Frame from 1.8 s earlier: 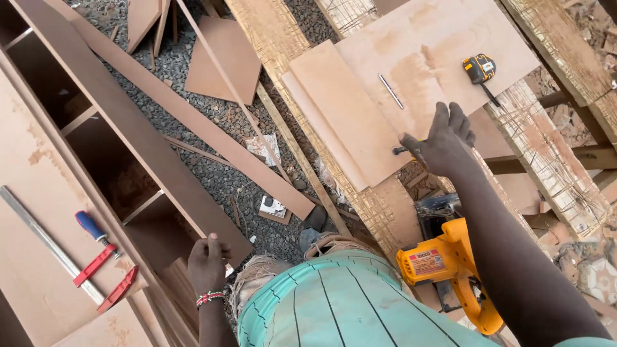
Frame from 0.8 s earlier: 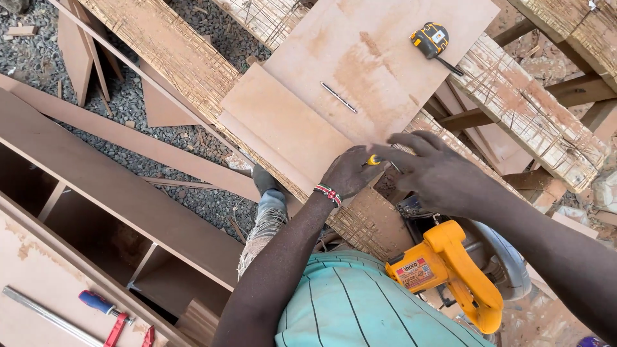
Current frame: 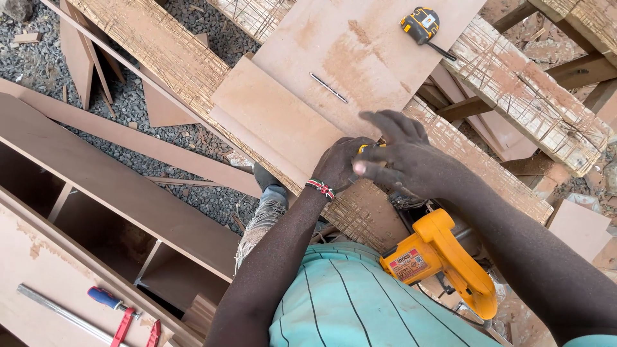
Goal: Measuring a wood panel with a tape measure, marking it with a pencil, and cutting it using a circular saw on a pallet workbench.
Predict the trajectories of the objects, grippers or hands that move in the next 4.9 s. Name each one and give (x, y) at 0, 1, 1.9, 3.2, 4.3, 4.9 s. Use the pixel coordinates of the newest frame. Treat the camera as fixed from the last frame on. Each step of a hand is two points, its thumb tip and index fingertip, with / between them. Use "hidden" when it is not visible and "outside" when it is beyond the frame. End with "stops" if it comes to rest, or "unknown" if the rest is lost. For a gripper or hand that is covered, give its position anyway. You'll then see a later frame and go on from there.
yellow C-clamp: (365, 149) (524, 130) (500, 193) stops
thin silver pencil: (328, 88) (328, 88) (395, 96) hidden hidden hidden
yellow and black tape measure: (420, 25) (420, 25) (420, 25) (420, 83) (371, 157) (420, 183)
large stained wood panel: (349, 63) (349, 63) (349, 63) (343, 70) (282, 130) (276, 139)
narrow rectangular wood strip: (280, 118) (280, 118) (280, 118) (283, 132) (216, 210) (347, 102)
left hand: (373, 157)/(374, 147) (352, 122)/(356, 109) (399, 99)/(392, 88) (262, 162)/(264, 169) (251, 204)/(191, 221) (387, 119)/(323, 86)
right hand: (359, 166)/(360, 156) (511, 138)/(515, 144) (395, 109)/(383, 90) (411, 67)/(415, 80) (355, 156)/(360, 157) (398, 157)/(399, 176)

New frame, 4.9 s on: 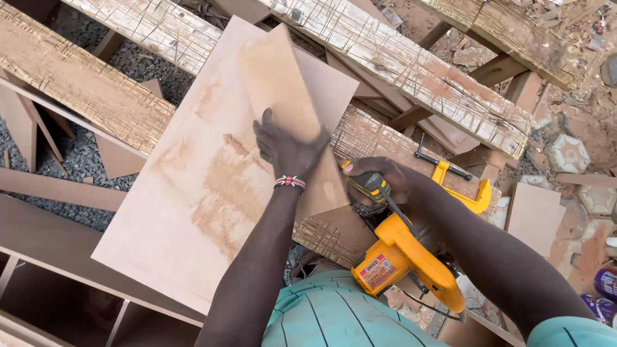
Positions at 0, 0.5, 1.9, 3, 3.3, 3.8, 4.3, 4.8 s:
yellow and black tape measure: (370, 185) (436, 133) (279, 180) (285, 169) (310, 128) (312, 134) (325, 161) (337, 155)
large stained wood panel: (222, 169) (222, 169) (226, 151) (189, 173) stops
narrow rectangular wood strip: (292, 120) (420, 94) (402, 102) stops
left hand: (332, 131)/(267, 109) (398, 110)/(377, 92) (197, 269)/(195, 276) (206, 310)/(211, 309) (211, 303)/(214, 297) (163, 301)/(168, 288) (146, 284)/(132, 292) (359, 191)/(328, 163)
right hand: (346, 164)/(350, 181) (423, 115)/(423, 138) (290, 183)/(286, 174) (309, 161)/(292, 152) (340, 113)/(323, 105) (342, 126)/(335, 115) (351, 159)/(341, 143) (349, 161)/(342, 141)

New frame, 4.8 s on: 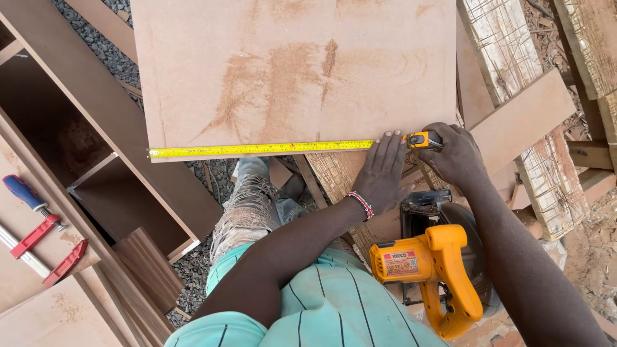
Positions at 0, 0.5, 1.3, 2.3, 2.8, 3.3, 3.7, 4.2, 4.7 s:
thin silver pencil: hidden hidden (388, 121) (389, 128) (388, 130) (388, 129) (387, 129) (428, 122) (452, 129)
yellow and black tape measure: (422, 140) (435, 138) (445, 137) (441, 138) (441, 139) (441, 139) (441, 139) (421, 139) (430, 130)
left hand: (410, 185)/(402, 142) (400, 183)/(407, 144) (398, 183)/(403, 150) (400, 184)/(401, 156) (402, 183)/(401, 158) (401, 183)/(402, 156) (401, 183)/(402, 157) (399, 179)/(405, 144) (395, 166)/(397, 131)
right hand: (418, 152)/(423, 130) (433, 151)/(439, 128) (378, 103)/(367, 128) (372, 137)/(365, 132) (370, 137)/(364, 133) (370, 137)/(363, 132) (369, 136)/(363, 132) (398, 116)/(392, 117) (428, 140)/(431, 123)

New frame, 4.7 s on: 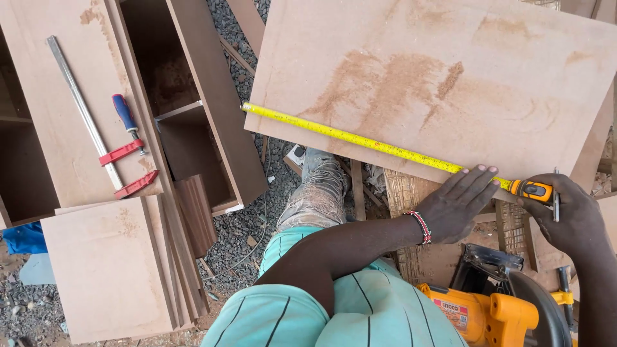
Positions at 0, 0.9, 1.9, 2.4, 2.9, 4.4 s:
thin silver pencil: (556, 198) outside outside (558, 5) (553, 5) outside
yellow and black tape measure: (532, 191) (601, 43) (615, 19) (608, 28) (608, 26) outside
left hand: (476, 214)/(496, 180) (481, 69)/(465, 15) (565, 94)/(564, 39) (548, 102)/(544, 62) (549, 100)/(544, 63) (560, 97)/(577, 50)
right hand: (523, 200)/(533, 183) (573, 70)/(591, 47) (600, 25)/(597, 20) (526, 9)/outside (523, 7)/outside (593, 29)/(604, 33)

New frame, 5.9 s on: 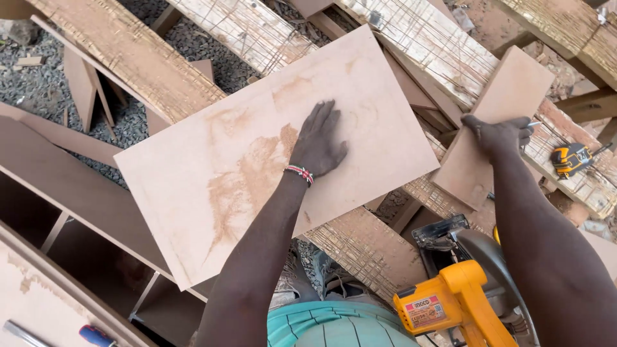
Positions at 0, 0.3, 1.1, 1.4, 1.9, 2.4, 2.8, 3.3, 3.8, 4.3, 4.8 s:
thin silver pencil: (532, 124) (500, 66) (367, 101) (363, 105) stops
narrow rectangular wood strip: (495, 127) (453, 87) (341, 130) (337, 130) stops
left hand: (345, 144)/(337, 114) (319, 172)/(302, 141) (295, 156)/(267, 135) (296, 156)/(267, 135) (296, 155)/(268, 135) (297, 155)/(268, 134) (298, 155)/(268, 134) (341, 187)/(319, 143) stops
right hand: (460, 115)/(529, 119) (417, 106)/(476, 68) (323, 144)/(359, 99) (315, 148)/(360, 102) (314, 149)/(358, 101) (311, 151)/(355, 101) (317, 154)/(354, 100) (317, 152)/(356, 98) (318, 141)/(356, 98) stops

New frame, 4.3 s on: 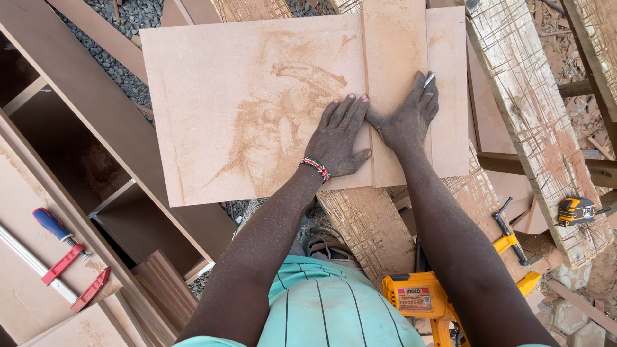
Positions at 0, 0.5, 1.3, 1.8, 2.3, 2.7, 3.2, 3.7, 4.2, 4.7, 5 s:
yellow C-clamp: (513, 261) (513, 261) (513, 261) (513, 261) (513, 261) (517, 277) (522, 246) (546, 253) (530, 284) (524, 254) (523, 243)
thin silver pencil: (428, 80) (428, 82) (429, 80) (428, 82) (346, 107) (319, 115) (324, 135) stops
left hand: (369, 155)/(367, 104) (368, 155)/(367, 104) (369, 153)/(368, 103) (369, 154)/(368, 104) (327, 106)/(306, 73) (333, 111)/(315, 74) (317, 112)/(296, 78) (539, 171)/outside (473, 227)/(532, 188) (468, 222)/(500, 184) (478, 213)/(497, 187)
right hand: (360, 106)/(418, 73) (362, 108)/(420, 72) (363, 105)/(419, 72) (363, 109)/(421, 72) (342, 137)/(339, 123) (484, 215)/(500, 228) (497, 240)/(508, 252) (505, 220)/(511, 220) (438, 203)/(441, 195) (419, 192)/(422, 186) (411, 180)/(414, 176)

